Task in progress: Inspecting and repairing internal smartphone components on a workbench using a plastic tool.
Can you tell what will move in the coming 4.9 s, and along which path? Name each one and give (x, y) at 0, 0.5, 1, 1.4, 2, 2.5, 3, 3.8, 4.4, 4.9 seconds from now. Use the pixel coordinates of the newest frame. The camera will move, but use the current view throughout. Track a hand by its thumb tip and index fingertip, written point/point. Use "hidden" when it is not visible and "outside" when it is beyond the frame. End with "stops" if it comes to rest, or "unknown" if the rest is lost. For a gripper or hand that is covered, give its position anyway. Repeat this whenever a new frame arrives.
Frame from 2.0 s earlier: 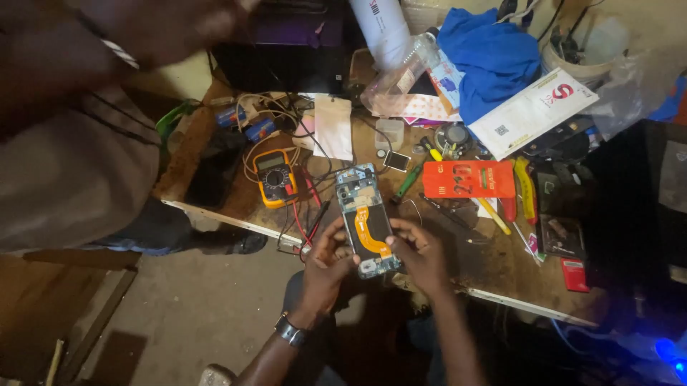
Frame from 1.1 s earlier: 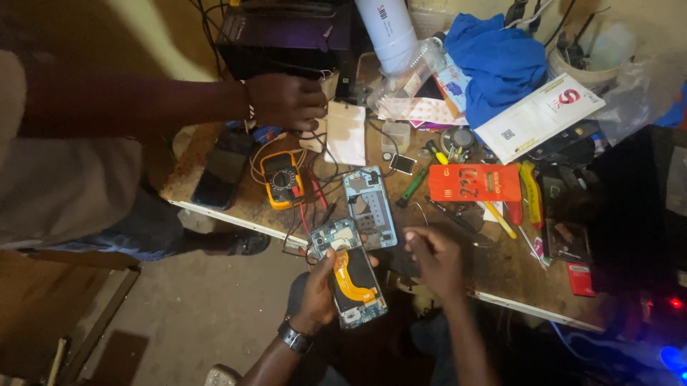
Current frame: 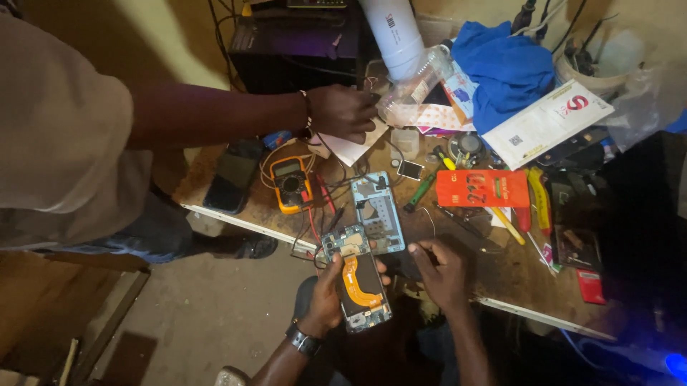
left hand: (337, 255)/(373, 250) (333, 253)/(371, 245) (334, 253)/(371, 245) (343, 257)/(383, 253) (343, 257)/(384, 253) (344, 257)/(385, 254) (344, 257)/(386, 253) (321, 251)/(385, 250) stops
right hand: (414, 248)/(414, 252) (415, 248)/(415, 251) (415, 248)/(414, 252) (415, 248)/(415, 254) (416, 249)/(414, 255) (417, 249)/(415, 253) (417, 249)/(415, 254) (415, 250)/(413, 253) (409, 252)/(409, 238) (409, 250)/(403, 231)

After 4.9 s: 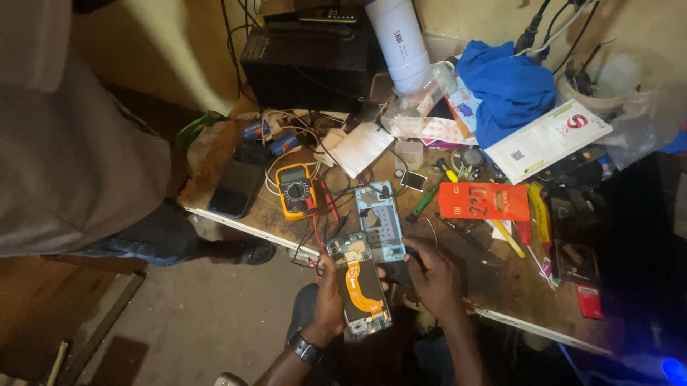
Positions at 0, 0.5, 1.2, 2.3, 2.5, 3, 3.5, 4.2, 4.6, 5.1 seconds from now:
opened smartphone with orange flex cable: (361, 285) (360, 285) (366, 292) (374, 297) stops
left hand: (324, 258)/(377, 268) (327, 259)/(377, 269) (324, 260)/(385, 268) (345, 261)/(397, 270) stops
right hand: (410, 258)/(405, 240) (405, 258)/(404, 239) (455, 251)/(451, 242) (458, 273)/(446, 263) stops

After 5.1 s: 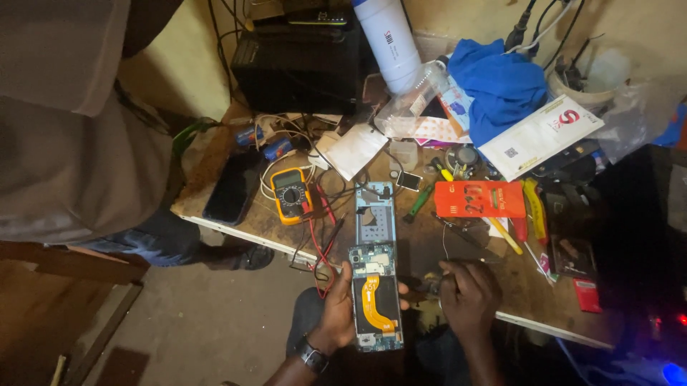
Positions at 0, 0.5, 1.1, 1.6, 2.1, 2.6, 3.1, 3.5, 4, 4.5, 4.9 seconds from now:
left hand: (344, 263)/(396, 272) (345, 264)/(397, 275) (346, 263)/(396, 273) (342, 261)/(398, 284) (346, 259)/(384, 262) (345, 342)/(355, 260) (347, 261)/(397, 275) (344, 261)/(398, 281) stops
right hand: (456, 275)/(441, 266) (456, 274)/(441, 266) (453, 273)/(441, 265) (440, 279)/(431, 265) (396, 309)/(385, 306) (407, 304)/(393, 290) (416, 298)/(401, 290) (435, 265)/(430, 253) (430, 268)/(421, 258) stops

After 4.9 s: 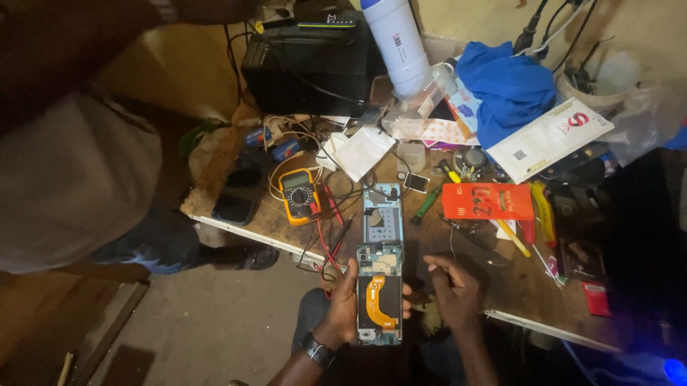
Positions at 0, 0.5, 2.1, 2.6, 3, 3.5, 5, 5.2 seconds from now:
left hand: (350, 260)/(406, 287) (348, 262)/(406, 285) (346, 258)/(401, 273) (347, 258)/(402, 269) (347, 257)/(403, 271) (360, 270)/(399, 274) (357, 273)/(381, 269) (353, 269)/(378, 268)
right hand: (436, 269)/(427, 258) (436, 269)/(427, 259) (436, 272)/(426, 260) (425, 271)/(422, 261) (428, 270)/(424, 260) (427, 276)/(422, 266) (402, 293)/(398, 279) (411, 286)/(405, 273)

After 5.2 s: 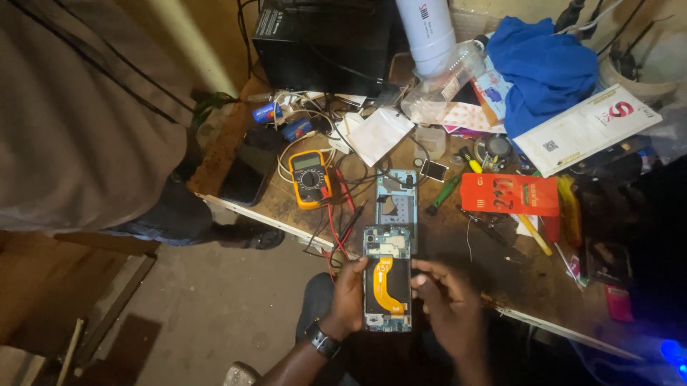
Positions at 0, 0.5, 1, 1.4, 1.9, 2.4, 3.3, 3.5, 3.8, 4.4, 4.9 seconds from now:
opened smartphone with orange flex cable: (388, 279) (385, 276) (386, 275) (385, 281) (387, 278) (385, 284) (399, 244) (400, 232) (397, 223) (396, 213) (394, 212)
left hand: (362, 256)/(387, 257) (360, 253)/(404, 253) (362, 253)/(413, 263) (362, 253)/(415, 266) (364, 250)/(410, 257) (363, 250)/(396, 253) (365, 253)/(379, 230) (364, 252)/(374, 230) (368, 252)/(374, 228) (375, 255)/(374, 230) (376, 256)/(377, 233)
right hand: (422, 278)/(416, 264) (438, 259)/(433, 251) (435, 262)/(431, 253) (435, 261)/(430, 253) (434, 263)/(431, 253) (420, 283)/(420, 266) (420, 245)/(425, 228) (418, 233)/(421, 220) (417, 225)/(420, 215) (415, 215)/(418, 205) (412, 216)/(414, 202)

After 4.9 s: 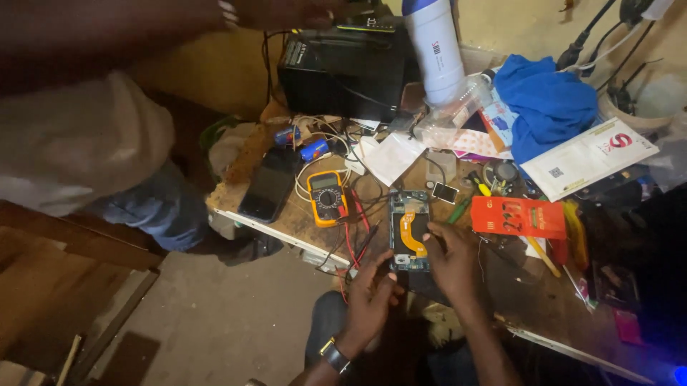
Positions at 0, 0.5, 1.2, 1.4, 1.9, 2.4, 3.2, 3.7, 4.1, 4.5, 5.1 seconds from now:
flat red-orange box marked 227: (518, 217) (518, 217) (518, 217) (518, 217) (518, 217) (518, 217) (518, 217) (518, 217) (518, 217) (518, 217) (541, 193)
left hand: (393, 274)/(393, 252) (392, 274)/(391, 250) (396, 278)/(398, 253) (394, 281)/(396, 252) (396, 280)/(397, 254) (331, 246)/(336, 238) (308, 153)/(310, 162) (341, 193)/(329, 186) (396, 252)/(399, 250) (420, 288)/(428, 265) (423, 293)/(432, 271)
right hand: (427, 236)/(428, 222) (425, 248)/(425, 233) (430, 267)/(437, 244) (424, 288)/(432, 250) (429, 279)/(439, 249) (452, 273)/(452, 265) (450, 271)/(445, 267) (449, 270)/(445, 269) (450, 269)/(446, 269) (510, 243)/(505, 216) (547, 220)/(544, 211)

